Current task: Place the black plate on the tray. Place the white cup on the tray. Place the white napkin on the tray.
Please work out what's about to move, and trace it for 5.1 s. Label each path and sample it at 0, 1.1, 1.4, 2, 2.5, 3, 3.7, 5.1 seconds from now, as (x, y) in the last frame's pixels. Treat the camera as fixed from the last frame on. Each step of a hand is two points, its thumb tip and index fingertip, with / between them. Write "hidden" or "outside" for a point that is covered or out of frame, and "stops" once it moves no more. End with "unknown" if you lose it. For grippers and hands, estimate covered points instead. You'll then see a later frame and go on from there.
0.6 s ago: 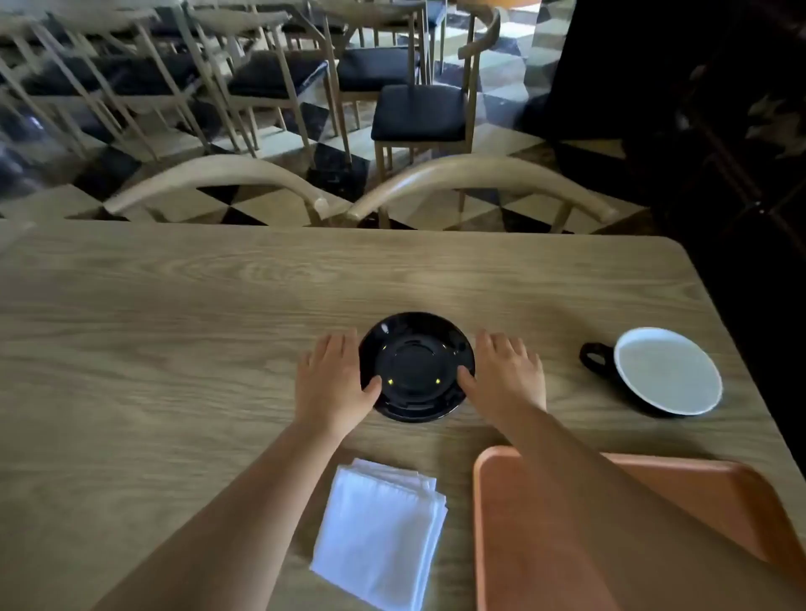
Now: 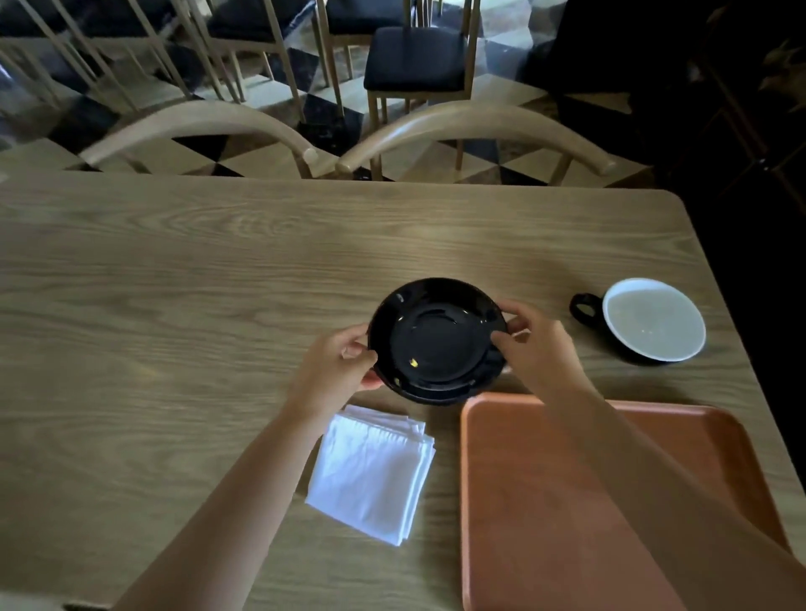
black saucer plate: (438, 340) (536, 473) stops
white cup with black exterior and handle: (650, 322) (650, 322) (650, 322) (650, 322) (667, 342) (737, 446) (728, 438) (732, 441)
folded white napkin: (371, 474) (371, 474) (371, 474) (371, 474) (371, 474) (371, 474) (371, 474) (369, 491)
left hand: (371, 354)/(387, 328) (459, 472)/(464, 442) (458, 474)/(455, 446) (613, 367)/(628, 308) (634, 373)/(623, 345) (712, 501)/(682, 454) (703, 487)/(685, 437) (336, 478)/(340, 484)
right hand: (494, 333)/(486, 308) (602, 483)/(599, 442) (600, 476)/(602, 444) (679, 376)/(671, 334) (699, 405)/(707, 386) (780, 498)/(787, 481) (769, 501)/(772, 461) (384, 550)/(373, 499)

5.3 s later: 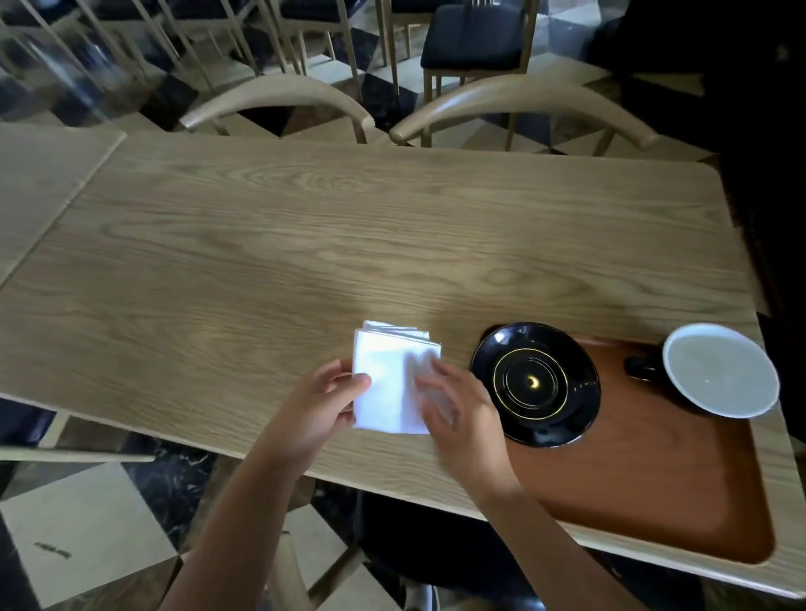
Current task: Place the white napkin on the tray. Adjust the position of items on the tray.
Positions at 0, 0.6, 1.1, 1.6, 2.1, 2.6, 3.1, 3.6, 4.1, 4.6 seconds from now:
black saucer plate: (534, 384) (534, 384) (534, 384) (534, 384) (534, 384) (533, 386) (532, 408) stops
white cup with black exterior and handle: (715, 372) (715, 372) (715, 372) (715, 372) (715, 372) (715, 372) (715, 372) (715, 372) (712, 371) (680, 370)
folded white napkin: (395, 379) (666, 474) (701, 482) (689, 481) (708, 488) stops
left hand: (371, 383)/(380, 370) (598, 484)/(607, 445) (659, 514)/(665, 477) (664, 517)/(665, 473) (632, 495)/(632, 445) (518, 469)/(504, 425) (514, 508)/(509, 455) (651, 386)/(622, 340) (671, 368)/(646, 343) (642, 363)/(633, 344)
right hand: (422, 398)/(414, 377) (705, 474)/(710, 451) (744, 505)/(718, 455) (705, 527)/(698, 467) (656, 495)/(658, 451) (595, 472)/(579, 435) (605, 496)/(584, 459) (717, 397)/(712, 362) (775, 391)/(758, 351) (739, 392)/(724, 357)

